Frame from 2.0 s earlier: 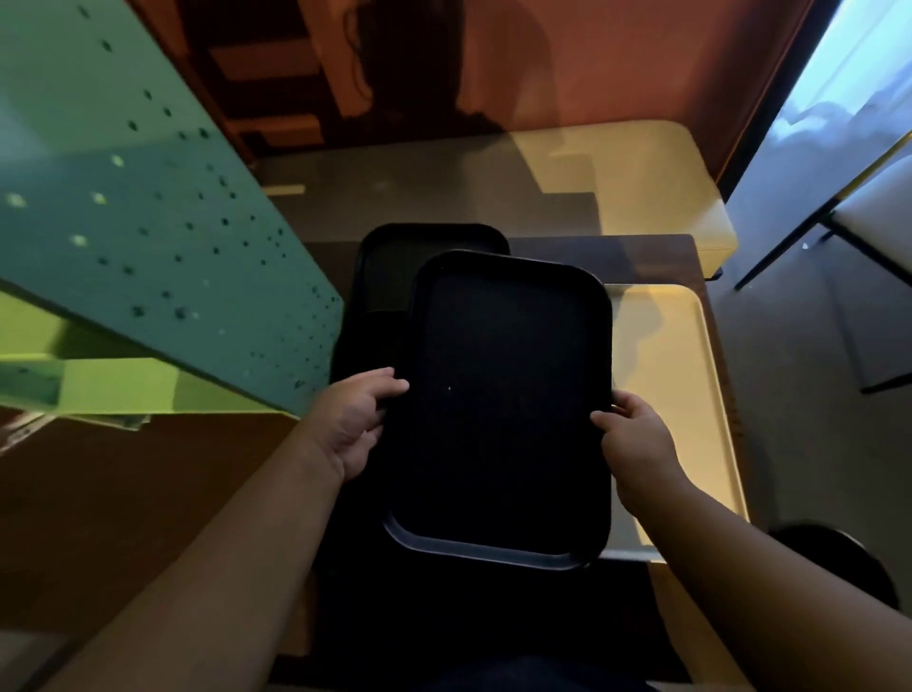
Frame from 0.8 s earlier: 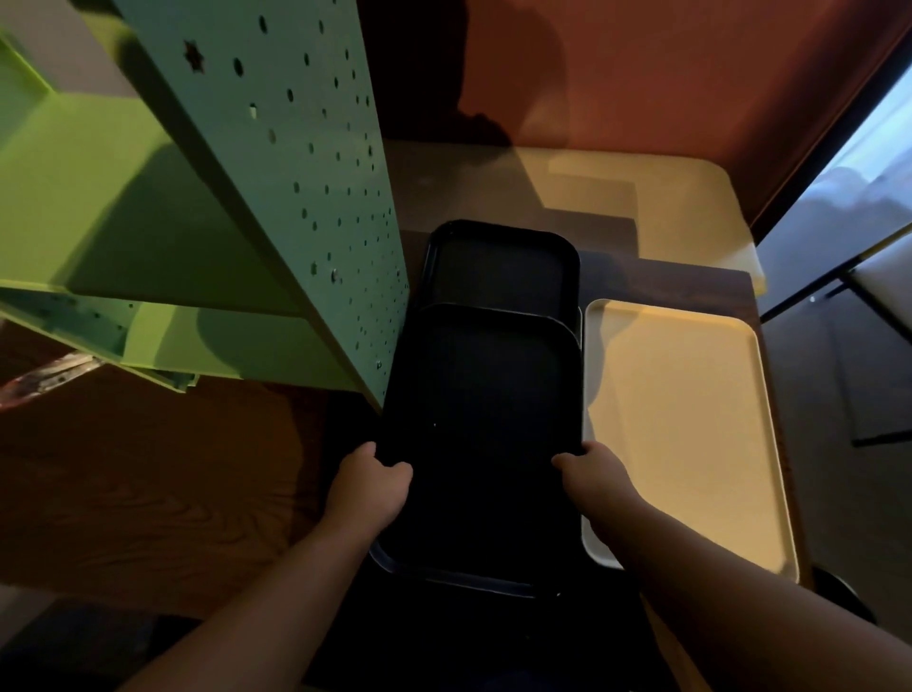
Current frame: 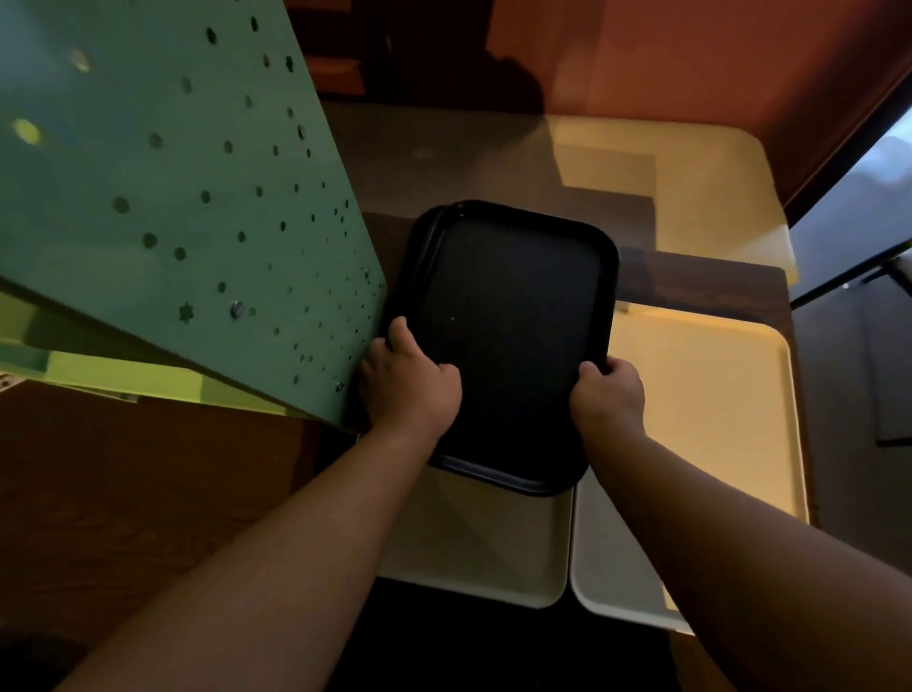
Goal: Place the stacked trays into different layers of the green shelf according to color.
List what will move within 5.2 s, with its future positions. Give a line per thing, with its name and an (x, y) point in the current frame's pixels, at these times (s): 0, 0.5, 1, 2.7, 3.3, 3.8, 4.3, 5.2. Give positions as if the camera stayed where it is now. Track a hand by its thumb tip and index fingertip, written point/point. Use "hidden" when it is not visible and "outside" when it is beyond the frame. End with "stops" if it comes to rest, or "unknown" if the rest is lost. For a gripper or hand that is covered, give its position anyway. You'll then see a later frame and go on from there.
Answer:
black tray: (513, 342) (494, 337) (498, 346) hidden hidden hidden outside outside
left hand: (443, 365)/(394, 319) (458, 394)/(435, 336) (456, 393)/(428, 336) unknown
right hand: (589, 360)/(591, 356) (569, 359)/(580, 342) (568, 329)/(574, 346) unknown

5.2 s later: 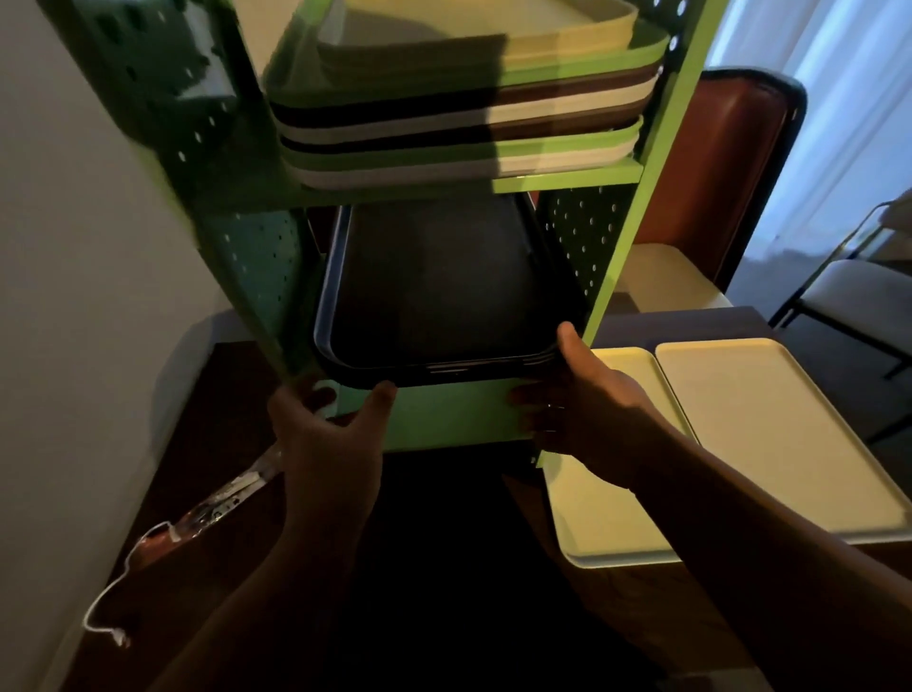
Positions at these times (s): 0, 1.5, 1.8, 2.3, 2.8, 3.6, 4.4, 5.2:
cream tray: (777, 432) (778, 432) (795, 427) (711, 424) (632, 446) (627, 444) (744, 379) (548, 334)
left hand: (390, 385)/(323, 374) (768, 498)/(724, 479) (762, 502)/(729, 479) (640, 468)/(640, 473) (560, 502)/(554, 505) (567, 509)/(554, 493) (660, 344)/(649, 411) (251, 188)/(306, 405)
right hand: (558, 325)/(519, 376) (859, 465)/(866, 461) (883, 433)/(878, 446) (803, 446)/(794, 453) (725, 469)/(712, 471) (720, 475)/(718, 476) (858, 312)/(828, 354) (828, 266)/(721, 299)

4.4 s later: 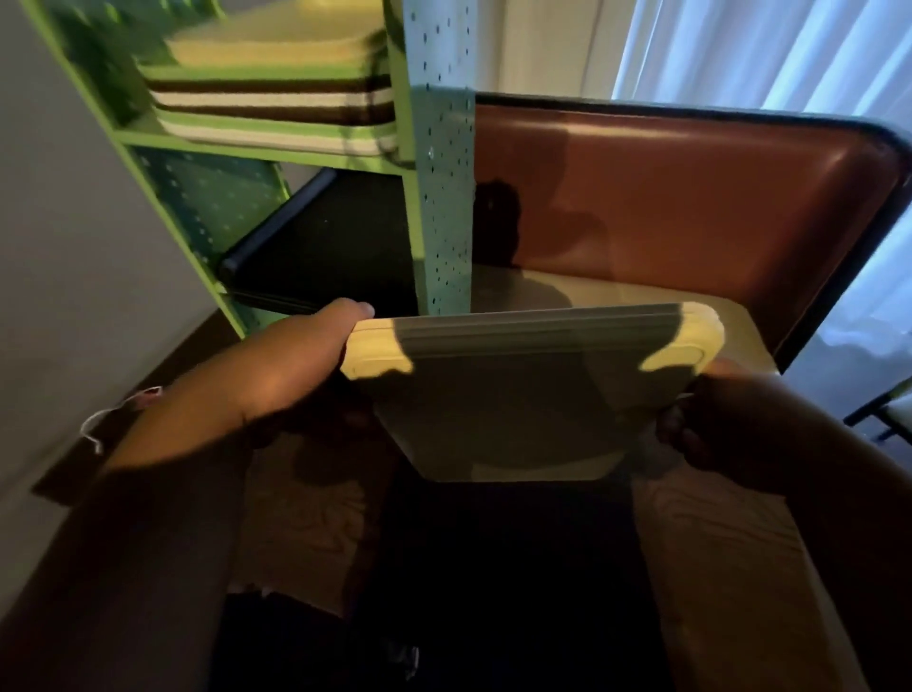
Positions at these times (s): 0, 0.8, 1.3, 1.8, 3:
cream tray: (527, 385) (225, 257) (306, 272) (269, 338) (342, 363)
left hand: (384, 308)/(379, 365) (45, 115)/(51, 246) unknown
right hand: (663, 357)/(635, 393) (370, 239)/(420, 279) (409, 267)/(366, 268) (369, 367)/(357, 351) (399, 419)/(400, 415)

